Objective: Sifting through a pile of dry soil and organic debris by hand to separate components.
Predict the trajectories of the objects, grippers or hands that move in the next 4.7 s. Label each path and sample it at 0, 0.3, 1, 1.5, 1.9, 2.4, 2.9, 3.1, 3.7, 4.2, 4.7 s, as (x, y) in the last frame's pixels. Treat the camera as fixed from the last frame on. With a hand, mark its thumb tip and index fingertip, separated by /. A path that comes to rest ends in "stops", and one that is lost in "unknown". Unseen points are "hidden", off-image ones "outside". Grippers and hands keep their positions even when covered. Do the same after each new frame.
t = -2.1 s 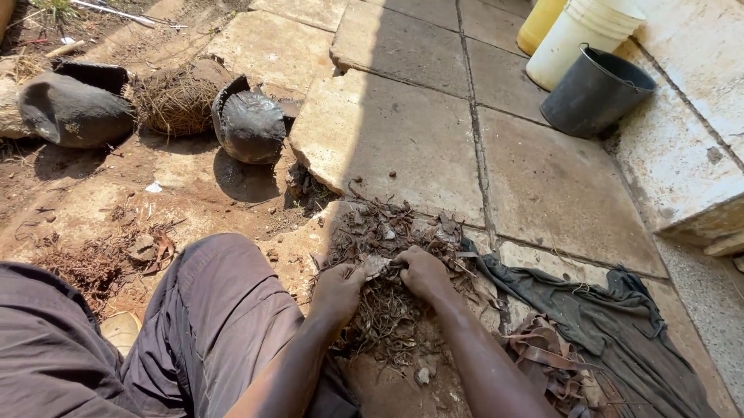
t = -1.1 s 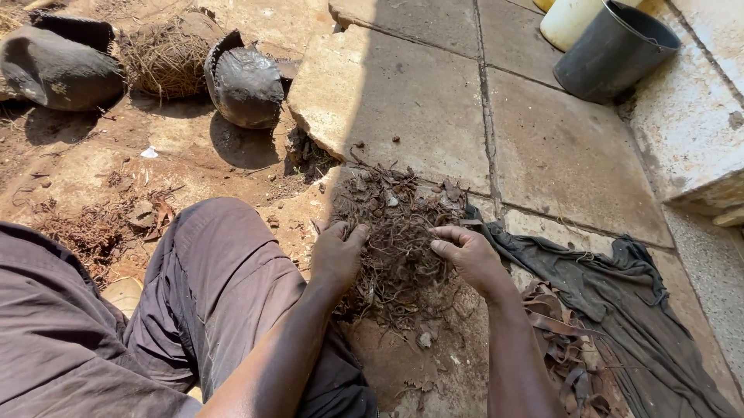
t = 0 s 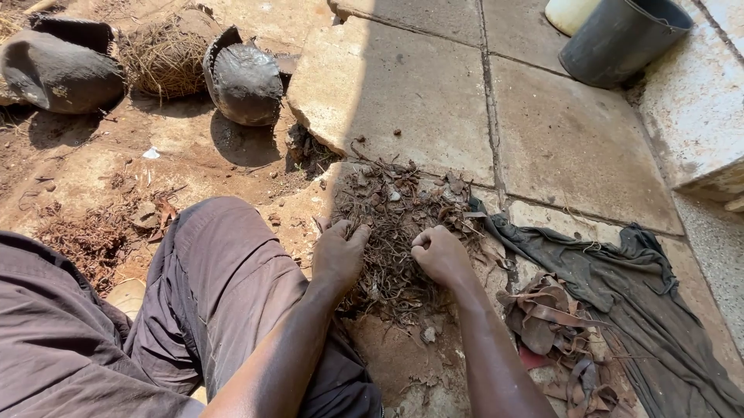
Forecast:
small clump of dry roots: hidden hidden hidden hidden hidden (394, 245) (381, 229) (363, 218) (343, 218) (355, 213) (374, 235)
left hand: (366, 229)/(365, 236) (363, 233)/(362, 239) (364, 229)/(364, 235) (379, 235)/(372, 242) (373, 239)/(368, 239) (387, 220)/(373, 201) (393, 244)/(393, 232) (370, 224)/(376, 218) (353, 219)/(360, 211) (369, 207)/(362, 202) (401, 253)/(388, 238)
right hand: (415, 255)/(413, 254) (440, 233)/(442, 221) (417, 264)/(419, 245) (444, 250)/(431, 232) (456, 243)/(449, 226) (444, 247)/(434, 234) (419, 217)/(409, 204) (425, 241)/(418, 226) (462, 243)/(449, 222) (437, 241)/(436, 219) (401, 232)/(401, 214)

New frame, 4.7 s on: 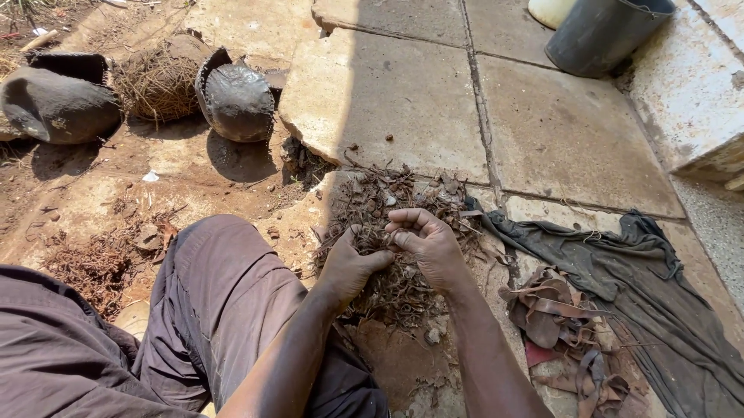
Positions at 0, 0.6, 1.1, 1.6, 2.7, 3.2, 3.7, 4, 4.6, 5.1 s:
small clump of dry roots: (367, 239) (374, 238) (365, 235) (327, 221) (337, 223) (383, 238) (341, 223) (330, 219) (318, 214) (326, 213)
left hand: (394, 255)/(381, 241) (396, 254)/(384, 232) (387, 249)/(379, 225) (350, 233)/(339, 223) (352, 239)/(347, 225) (425, 223)/(385, 223) (358, 223)/(349, 218) (345, 211)/(337, 211) (331, 203)/(329, 212) (348, 206)/(341, 212)
right hand: (394, 234)/(393, 216) (401, 245)/(401, 240) (403, 241)/(398, 244) (442, 231)/(438, 224) (442, 212)/(444, 201) (404, 241)/(404, 233) (480, 252)/(476, 246) (467, 269)/(470, 262) (402, 264)/(401, 253) (415, 228)/(413, 216)

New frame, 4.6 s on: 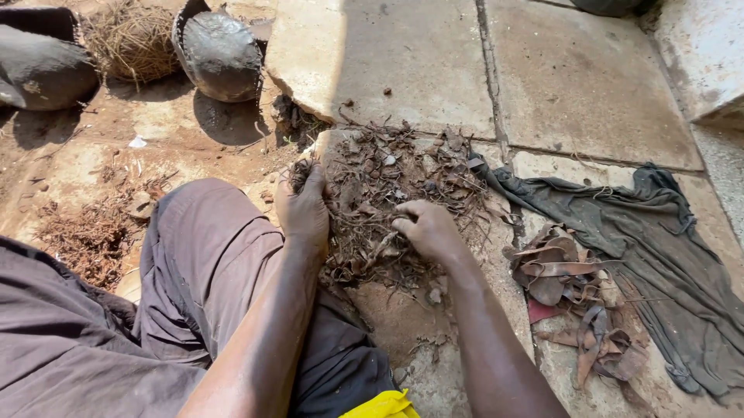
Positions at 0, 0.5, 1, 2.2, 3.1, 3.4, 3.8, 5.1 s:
small clump of dry roots: (301, 175) (310, 174) (353, 186) (338, 183) (328, 184) (351, 191) (323, 152) (210, 161)
left hand: (315, 163)/(313, 172) (333, 165)/(326, 172) (374, 197)/(369, 196) (366, 183)/(358, 171) (340, 176)/(339, 174) (367, 189)/(360, 186) (327, 152)/(330, 168) (303, 99)/(309, 87)
right hand: (394, 227)/(393, 216) (406, 189)/(404, 176) (401, 172)/(396, 165) (377, 211)/(372, 197) (388, 224)/(390, 212) (371, 210)/(368, 205) (364, 200)/(359, 191) (437, 220)/(437, 215)

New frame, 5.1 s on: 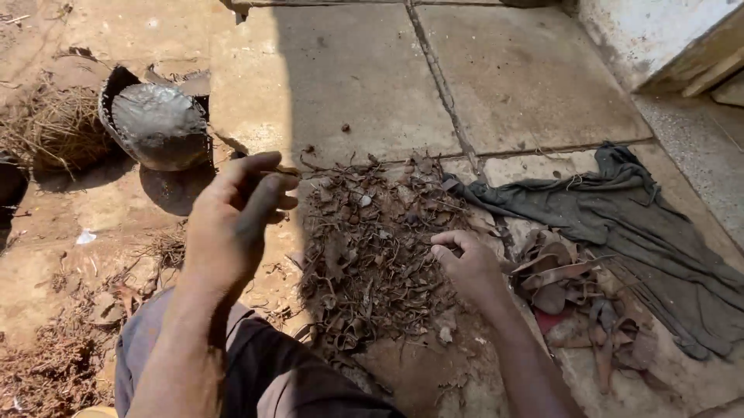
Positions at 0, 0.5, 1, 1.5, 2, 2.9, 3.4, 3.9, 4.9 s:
left hand: (277, 182)/(280, 161) (376, 262)/(374, 243) (372, 268)/(376, 259) (360, 269)/(365, 262) (358, 269)/(360, 262) (378, 270)/(391, 251) (387, 273)/(386, 284) (386, 268)/(379, 286) (382, 276)/(383, 276)
right hand: (439, 253)/(437, 245) (414, 241)/(403, 225) (440, 250)/(434, 240) (422, 243)/(418, 241) (398, 285)/(399, 269) (402, 256)/(396, 261) (406, 242)/(403, 251) (399, 235)/(393, 238) (435, 270)/(435, 261)

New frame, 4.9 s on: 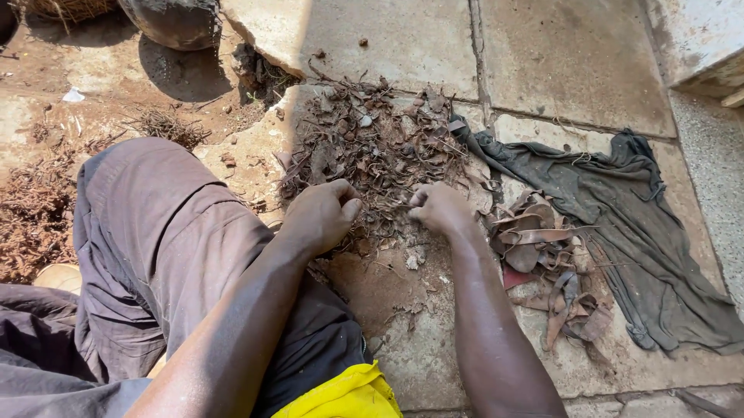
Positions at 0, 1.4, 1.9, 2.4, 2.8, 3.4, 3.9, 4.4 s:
pile of dry soil, leaves and twigs: (370, 160) (370, 160) (370, 160) (370, 160) (370, 160) (381, 167) (352, 160) (348, 162)
thin brown leather strip: hidden hidden (414, 197) (530, 220) hidden hidden hidden hidden
left hand: (355, 204)/(356, 206) (359, 196)/(366, 184) (379, 203)/(387, 217) (357, 195)/(360, 196) (356, 203)/(359, 206) (360, 210)/(361, 212) (359, 210)/(360, 213) (363, 216)/(356, 224)
right hand: (411, 222)/(413, 214) (457, 191)/(450, 181) (443, 191)/(436, 188) (527, 211)/(533, 210) (473, 194)/(471, 187) (462, 162)/(473, 174) (386, 162)/(385, 164) (437, 135)/(425, 104)

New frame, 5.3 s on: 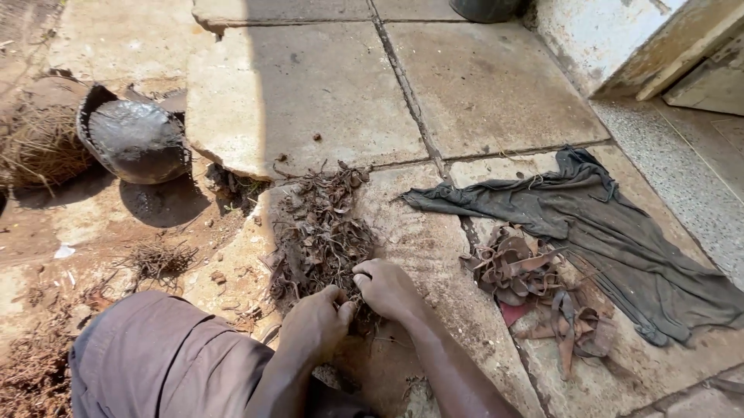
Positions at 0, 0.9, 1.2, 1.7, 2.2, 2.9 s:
pile of dry soil, leaves and twigs: (323, 242) (305, 260) (313, 259) (309, 270) (321, 267) (328, 260)
left hand: (348, 303)/(341, 314) (351, 319)/(342, 323) (352, 322)/(344, 324) (352, 322)/(345, 327) (354, 320)/(344, 322) (353, 304)/(345, 305)
right hand: (360, 275)/(356, 272) (332, 246)/(324, 229) (325, 193)/(312, 169) (337, 242)/(318, 233) (339, 234)/(327, 229) (381, 228)/(379, 226)

